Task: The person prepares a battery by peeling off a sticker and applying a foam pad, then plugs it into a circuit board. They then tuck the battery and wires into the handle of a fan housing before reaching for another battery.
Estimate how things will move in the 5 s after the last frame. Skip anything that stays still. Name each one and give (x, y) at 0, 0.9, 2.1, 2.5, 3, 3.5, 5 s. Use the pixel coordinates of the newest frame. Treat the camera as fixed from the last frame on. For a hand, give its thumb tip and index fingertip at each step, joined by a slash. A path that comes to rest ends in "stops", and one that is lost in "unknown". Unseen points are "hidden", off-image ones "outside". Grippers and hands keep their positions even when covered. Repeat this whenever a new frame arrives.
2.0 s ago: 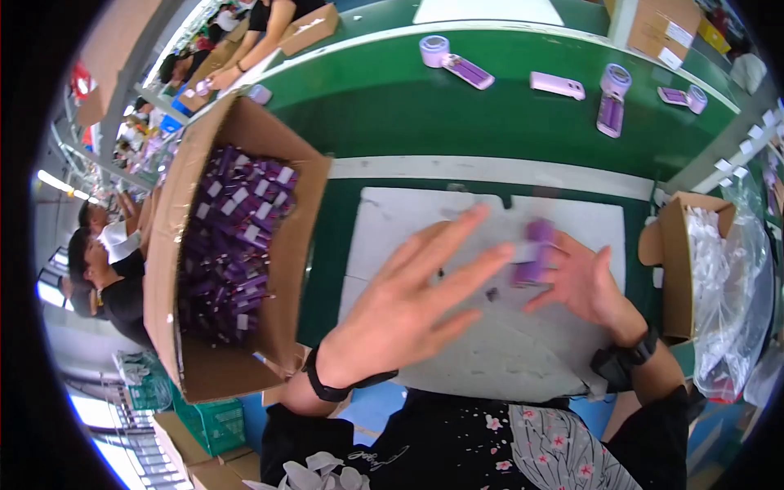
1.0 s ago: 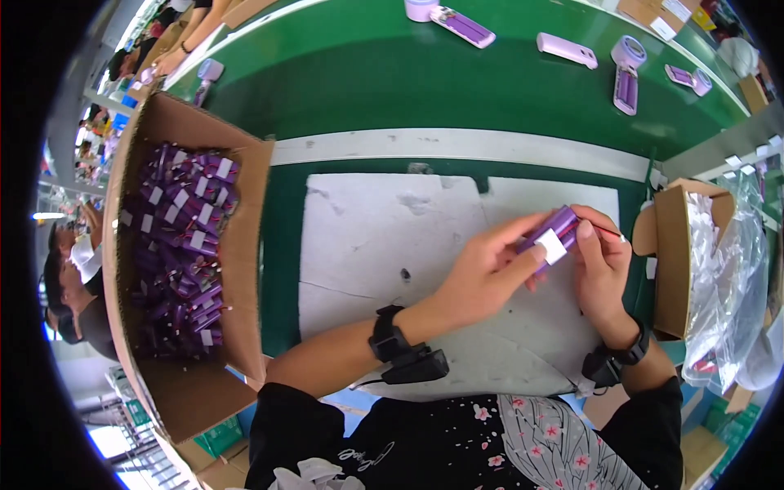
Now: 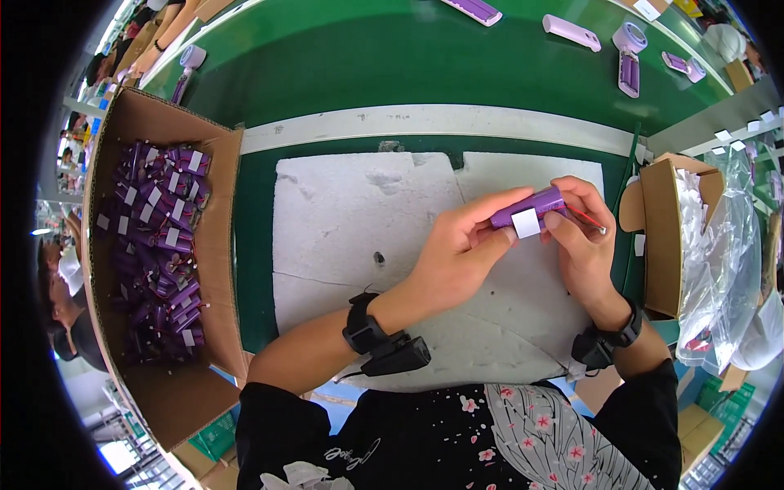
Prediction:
purple battery pack with wires: (528, 211) (528, 202) (531, 211) (534, 211) (532, 208) (531, 212) (491, 182)
white sticker backing paper: (526, 223) (524, 216) hidden hidden hidden hidden (518, 248)
left hand: (511, 236)/(527, 188) (514, 228)/(528, 180) (523, 238)/(537, 194) (527, 241)/(542, 195) (526, 233)/(539, 188) (527, 246)/(541, 199) (466, 184)/(489, 159)
right hand: (546, 219)/(550, 184) (563, 205)/(549, 184) (543, 236)/(523, 229) (546, 236)/(526, 239) (545, 232)/(523, 236) (545, 232)/(524, 230) (541, 258)/(544, 266)

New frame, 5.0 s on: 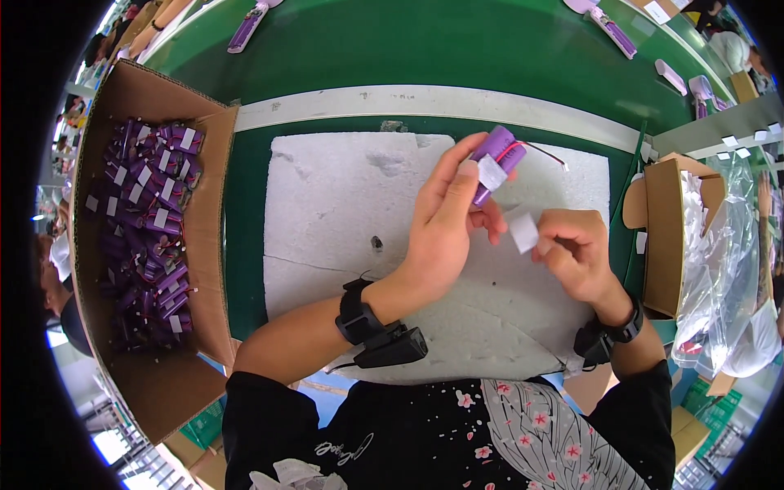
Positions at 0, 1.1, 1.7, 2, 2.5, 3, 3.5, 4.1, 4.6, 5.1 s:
purple battery pack with wires: (494, 164) (526, 200) (528, 202) (530, 204) (542, 196) (544, 200) (543, 199) (532, 192) (538, 210) (529, 196)
white sticker backing paper: (523, 232) (615, 101) stops
left hand: (469, 164)/(492, 142) (498, 218)/(530, 173) (505, 223)/(535, 177) (509, 223)/(538, 179) (512, 213)/(536, 175) (516, 213)/(539, 178) (516, 215)/(538, 179) (516, 217)/(525, 173) (524, 236)/(538, 187) (511, 226)/(531, 174)
right hand: (542, 245)/(544, 253) (552, 209)/(536, 185) (551, 205)/(539, 196) (551, 209)/(542, 199) (569, 203)/(555, 189) (558, 207)/(552, 188) (554, 208)/(549, 190) (577, 195)/(574, 190) (578, 196)/(577, 197) (569, 193)/(574, 202)

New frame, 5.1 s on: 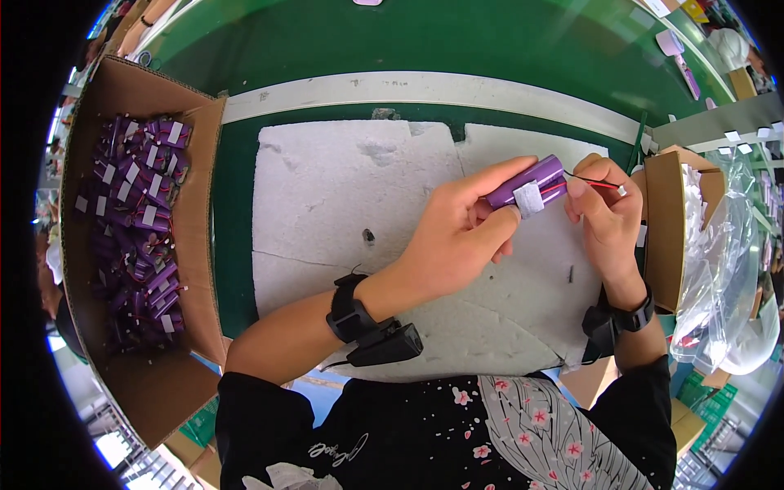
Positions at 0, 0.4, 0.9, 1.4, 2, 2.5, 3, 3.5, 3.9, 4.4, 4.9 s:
right hand: (569, 184)/(575, 192) (566, 187)/(574, 193) (565, 201)/(577, 205) (557, 203)/(565, 205) (570, 192)/(568, 192) (558, 210)/(567, 204) (560, 208)/(564, 203) (568, 199)/(570, 191) (567, 203)/(568, 196) (567, 198)/(566, 189) (579, 190)/(574, 182)

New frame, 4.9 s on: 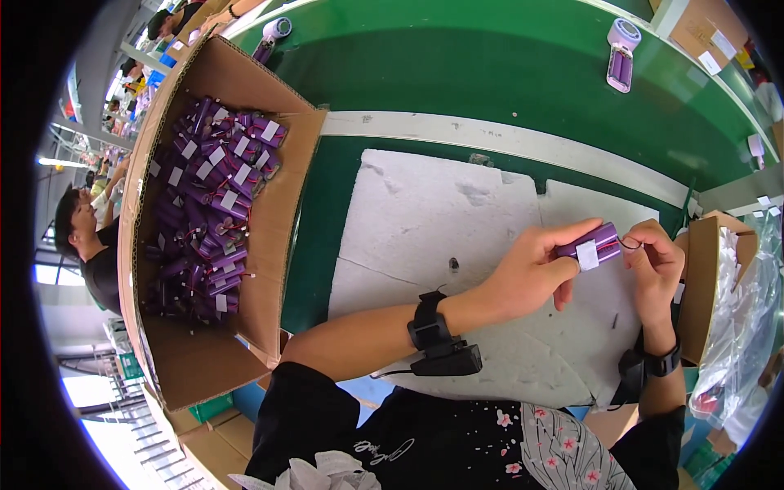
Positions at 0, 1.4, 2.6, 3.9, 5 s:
right hand: (629, 244)/(626, 238) (614, 246)/(612, 238) (616, 242)/(613, 235) (616, 246)/(615, 238) (611, 247)/(609, 237)

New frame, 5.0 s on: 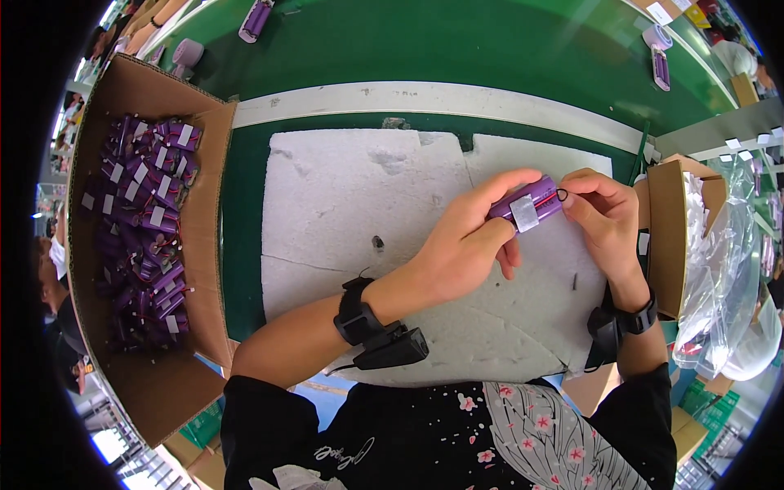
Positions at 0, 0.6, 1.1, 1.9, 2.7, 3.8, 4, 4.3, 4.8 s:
purple battery pack with wires: (527, 205) (524, 204) (531, 201) (540, 200) (550, 200) (536, 181) (537, 160) (562, 223) (560, 234)
lilac handheld fan housing: (185, 60) (185, 60) (185, 60) (185, 60) (185, 60) (185, 60) (185, 60) (185, 60) (263, 35)
left hand: (508, 226)/(537, 180) (504, 222)/(532, 180) (511, 222)/(541, 179) (519, 215)/(540, 181) (523, 214)/(544, 181) (511, 193)/(517, 168) (523, 185)/(526, 154) (473, 120)/(472, 94) (270, 61)/(255, 52)
right hand: (564, 200)/(560, 189) (564, 200)/(558, 190) (556, 207)/(557, 163) (553, 213)/(556, 177) (562, 211)/(560, 180) (607, 175)/(596, 175) (599, 170)/(568, 167) (589, 172)/(562, 186) (569, 174)/(554, 194)

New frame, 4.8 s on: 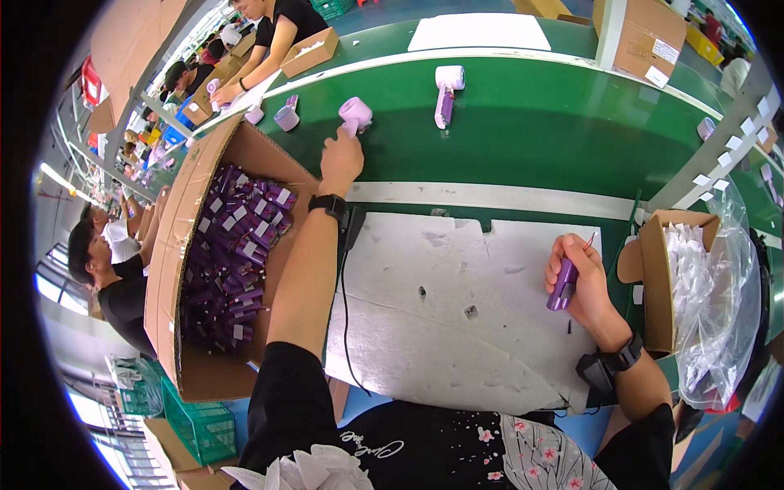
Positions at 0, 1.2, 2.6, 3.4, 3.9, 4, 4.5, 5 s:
purple battery pack with wires: (564, 284) (553, 304) hidden (551, 311) (552, 309) (555, 305) hidden hidden
lilac handheld fan housing: (352, 124) (517, 253) (510, 264) stops
small green circuit board: hidden (499, 275) (485, 277) (484, 273) stops
left hand: (353, 143)/(341, 133) (496, 298)/(509, 277) (502, 305)/(516, 293) (502, 300)/(507, 289) (507, 292)/(510, 283) (507, 292)/(510, 283) (509, 298)/(513, 287) (502, 302)/(515, 275)
right hand: (568, 236)/(558, 253) (529, 298)/(529, 279) (519, 311)/(526, 301) (521, 305)/(521, 294) (526, 301)/(522, 287) (527, 298)/(524, 284) (527, 303)/(520, 289) (533, 303)/(521, 289)

